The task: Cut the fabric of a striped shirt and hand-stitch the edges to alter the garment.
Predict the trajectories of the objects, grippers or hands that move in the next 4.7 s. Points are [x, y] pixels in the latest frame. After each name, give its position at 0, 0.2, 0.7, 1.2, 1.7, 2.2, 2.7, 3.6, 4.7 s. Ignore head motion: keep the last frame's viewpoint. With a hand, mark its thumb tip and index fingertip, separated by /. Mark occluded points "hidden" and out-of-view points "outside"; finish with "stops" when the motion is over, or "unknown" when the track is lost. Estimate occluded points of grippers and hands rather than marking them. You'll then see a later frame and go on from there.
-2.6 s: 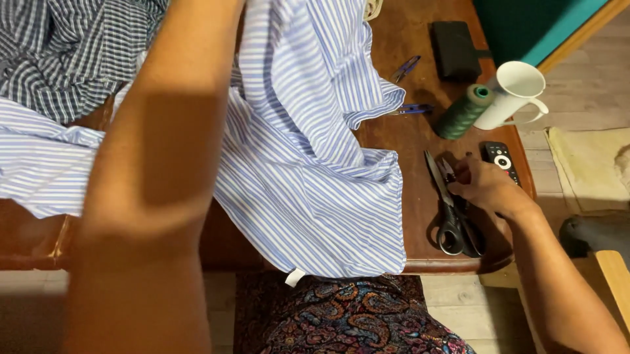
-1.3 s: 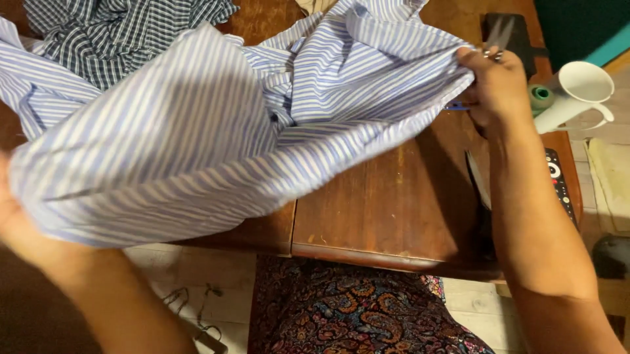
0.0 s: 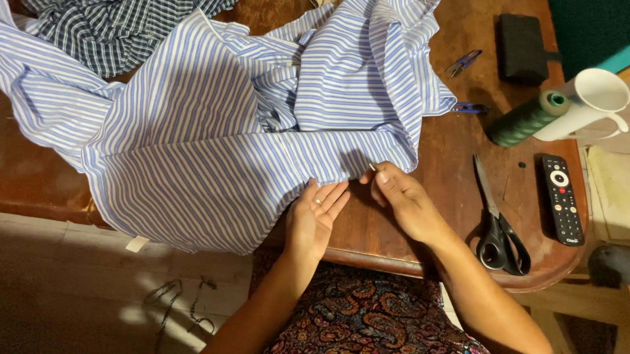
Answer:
blue and white striped shirt: [246, 123] [248, 123] [253, 125] [254, 126] [253, 126] [253, 126] [253, 127] [249, 130] [236, 132]
black metal thread snips: [374, 169] [367, 195] [358, 210] [360, 212] [361, 212] [361, 212] [361, 211] [364, 205] [293, 239]
left hand: [312, 178]/[332, 176] [314, 183]/[331, 185] [340, 193]/[340, 199] [345, 196]/[340, 196] [346, 197]/[339, 194] [348, 198]/[338, 194] [348, 197]/[340, 192] [339, 200]/[335, 194] [269, 226]/[273, 241]
right hand: [384, 169]/[365, 187] [377, 184]/[358, 201] [362, 196]/[346, 209] [363, 196]/[347, 211] [364, 195]/[348, 211] [363, 196]/[347, 210] [364, 195]/[347, 210] [369, 193]/[356, 206] [285, 219]/[281, 241]

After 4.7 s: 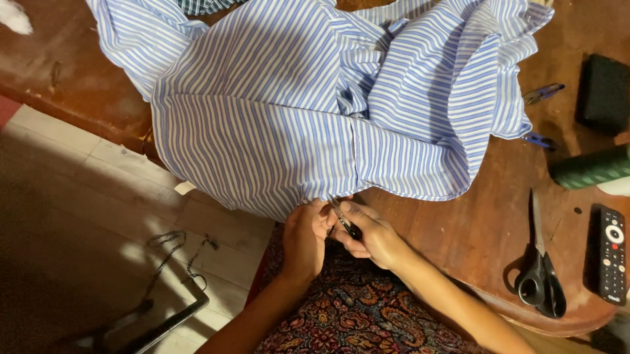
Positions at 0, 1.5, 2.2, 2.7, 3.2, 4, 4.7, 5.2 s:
black metal thread snips: [345, 221] [344, 221] [345, 222] [344, 222] [349, 221] [366, 220] stops
left hand: [321, 203]/[323, 219] [322, 197]/[323, 221] [322, 198]/[326, 222] [320, 198]/[325, 221] [324, 200]/[329, 221] [351, 199]/[354, 224] stops
right hand: [343, 200]/[332, 221] [343, 201]/[332, 218] [342, 201]/[329, 218] [340, 203]/[327, 216] [348, 205]/[336, 222] [367, 201]/[351, 215] stops

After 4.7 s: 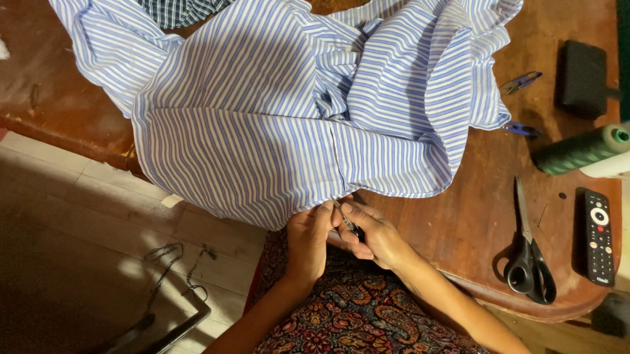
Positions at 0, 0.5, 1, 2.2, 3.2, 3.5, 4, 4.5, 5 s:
black metal thread snips: [348, 222] [349, 222] [349, 221] [367, 220] stops
left hand: [332, 202]/[335, 226] [335, 202]/[339, 226] [333, 204]/[336, 224] [352, 199]/[355, 214] [349, 201]/[354, 209] [350, 201]/[354, 208] [353, 202]/[358, 210] [350, 204]/[355, 217] [343, 207]/[347, 217]
right hand: [346, 202]/[334, 214] [346, 202]/[334, 214] [345, 199]/[335, 216] [367, 201]/[354, 218] stops

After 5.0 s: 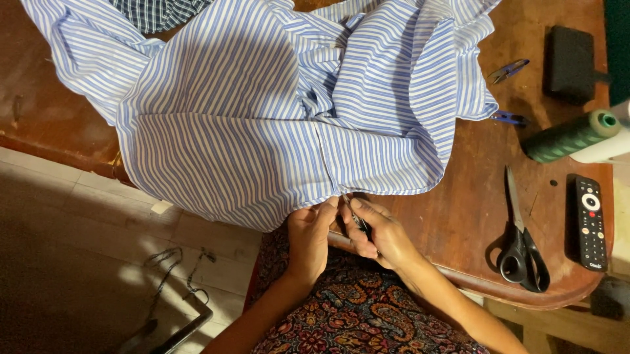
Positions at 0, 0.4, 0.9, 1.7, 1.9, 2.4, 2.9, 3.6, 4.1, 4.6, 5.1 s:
black metal thread snips: [357, 217] [351, 221] [350, 221] [351, 219] [351, 219] [360, 225] [385, 220] [371, 218] stops
left hand: [331, 205]/[336, 215] [328, 201]/[333, 213] [329, 200]/[333, 210] [332, 202]/[335, 207] [332, 199]/[335, 205] [338, 196]/[348, 198] [352, 190]/[353, 185] [354, 198]/[356, 198] [353, 201]/[353, 197] [357, 202]/[354, 191] [352, 205]/[348, 192]
right hand: [356, 198]/[343, 216] [348, 199]/[336, 217] [348, 198]/[336, 216] [349, 198]/[337, 216] [350, 198]/[339, 217] [362, 204]/[347, 222] [389, 205]/[370, 219] [375, 199]/[358, 214] stops

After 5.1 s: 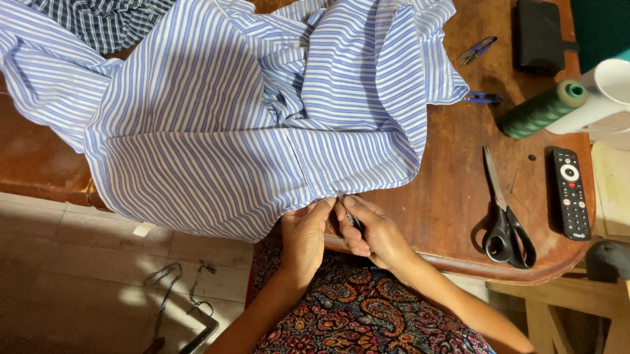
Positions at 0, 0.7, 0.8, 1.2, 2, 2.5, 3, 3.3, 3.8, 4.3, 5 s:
black metal thread snips: [351, 217] [361, 216] [361, 215] [358, 222] [384, 202] [369, 194] [357, 203] [355, 198] [351, 199] stops
left hand: [331, 207]/[325, 194] [330, 206]/[323, 191] [330, 207]/[324, 192] [332, 206]/[327, 200] [326, 212]/[329, 203] [335, 195]/[343, 190] [331, 180]/[342, 177] [333, 178]/[340, 177] stops
right hand: [352, 198]/[338, 212] [364, 200]/[346, 216] [365, 200]/[347, 216] [360, 205]/[343, 223] [387, 207]/[372, 216] [370, 186]/[367, 204] [357, 189]/[346, 214] [353, 176]/[345, 211] [350, 185]/[337, 207] stops

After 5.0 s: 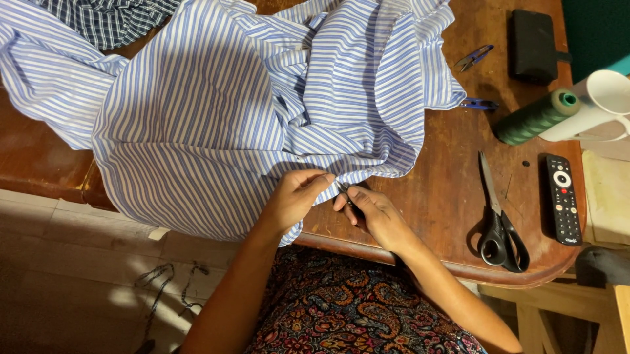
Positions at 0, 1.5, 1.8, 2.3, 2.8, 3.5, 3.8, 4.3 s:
left hand: [332, 178]/[339, 182] [331, 182]/[338, 180] [332, 183]/[337, 180] [330, 184]/[337, 180] [331, 190]/[338, 179] [341, 198]/[345, 190] [337, 195]/[338, 189] [333, 191]/[336, 186]
right hand: [350, 185]/[339, 212] [352, 186]/[336, 208] [350, 184]/[335, 209] [353, 191]/[334, 210] [357, 182]/[341, 202] stops

